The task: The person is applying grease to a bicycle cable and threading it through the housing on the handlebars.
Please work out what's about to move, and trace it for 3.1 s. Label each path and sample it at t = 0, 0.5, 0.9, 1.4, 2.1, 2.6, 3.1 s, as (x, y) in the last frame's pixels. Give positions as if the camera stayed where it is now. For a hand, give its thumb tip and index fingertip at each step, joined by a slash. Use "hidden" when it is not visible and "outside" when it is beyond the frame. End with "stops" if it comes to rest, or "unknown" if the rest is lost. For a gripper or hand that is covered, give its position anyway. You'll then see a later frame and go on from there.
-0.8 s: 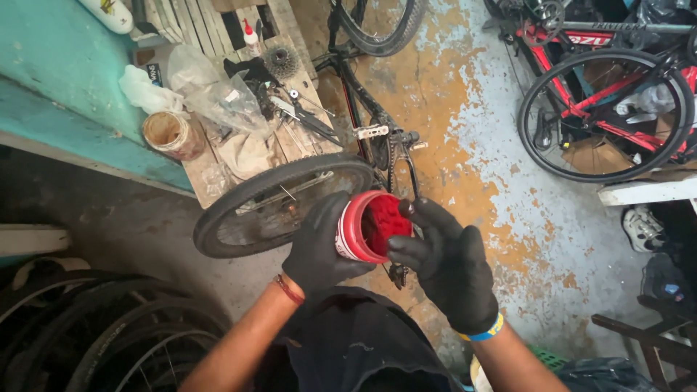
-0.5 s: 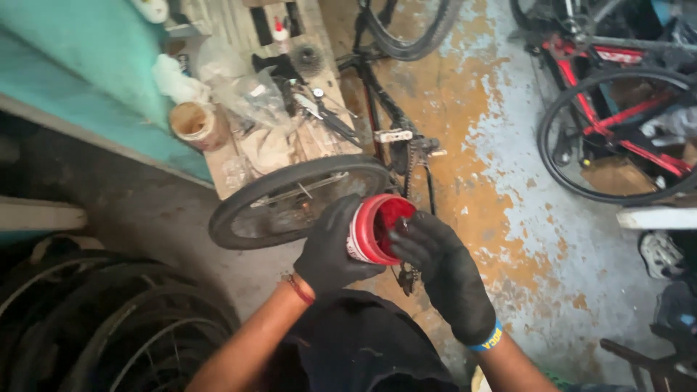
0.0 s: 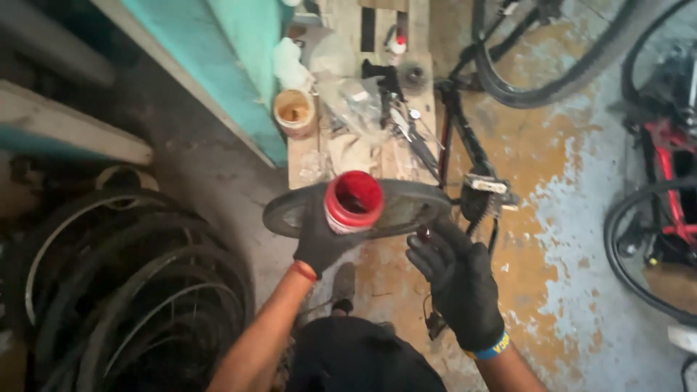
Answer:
red grease jar: (354, 201) (293, 143) (303, 150) (306, 158) (306, 158) hidden hidden
left hand: (373, 225)/(351, 182) (314, 150)/(282, 135) (325, 160)/(294, 138) (351, 242)/(351, 231) outside outside outside
right hand: (482, 243)/(438, 219) (486, 229)/(445, 227) (495, 245)/(457, 239) (529, 249)/(476, 231) outside outside outside

